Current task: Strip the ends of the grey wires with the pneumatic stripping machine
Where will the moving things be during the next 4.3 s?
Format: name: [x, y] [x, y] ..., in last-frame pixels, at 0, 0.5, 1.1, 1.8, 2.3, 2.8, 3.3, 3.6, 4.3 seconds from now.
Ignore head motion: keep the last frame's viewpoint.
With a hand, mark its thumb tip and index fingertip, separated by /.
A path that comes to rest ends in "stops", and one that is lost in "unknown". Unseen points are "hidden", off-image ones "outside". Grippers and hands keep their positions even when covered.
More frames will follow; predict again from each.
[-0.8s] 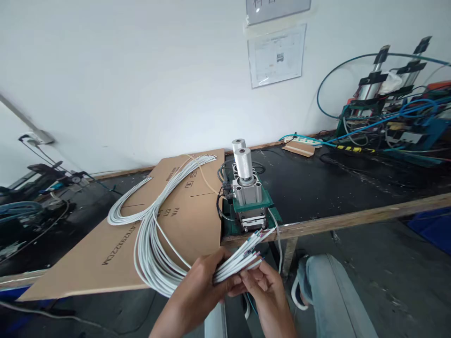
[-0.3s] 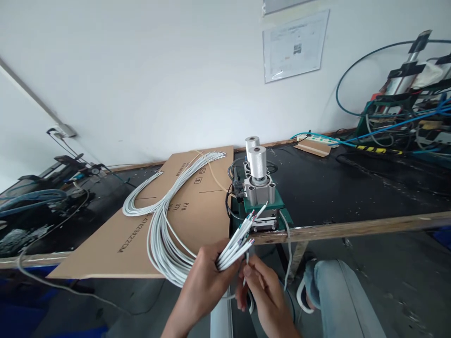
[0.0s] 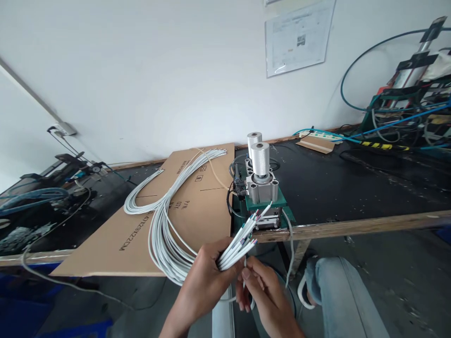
bundle of grey wires: [163, 249] [165, 245] [166, 244] [164, 243] [163, 243] [163, 244] [163, 245] [163, 244] [165, 238]
single grey wire: [231, 300] [237, 293] [242, 293] [224, 296] [222, 296] [222, 298] [225, 297] [225, 295] [236, 283]
left hand: [244, 258]/[240, 269] [244, 260]/[240, 271] [236, 267]/[237, 268] [236, 262]/[232, 266] [235, 263]/[230, 269] [240, 262]/[237, 265] [235, 263]/[235, 265] [236, 264]/[235, 266] [233, 241]/[232, 249]
right hand: [242, 267]/[240, 289] [245, 262]/[244, 277] [246, 267]/[247, 283] [241, 263]/[234, 275] [241, 263]/[235, 276] [241, 263]/[235, 275] [242, 263]/[238, 276] [241, 262]/[237, 275] [256, 251]/[247, 255]

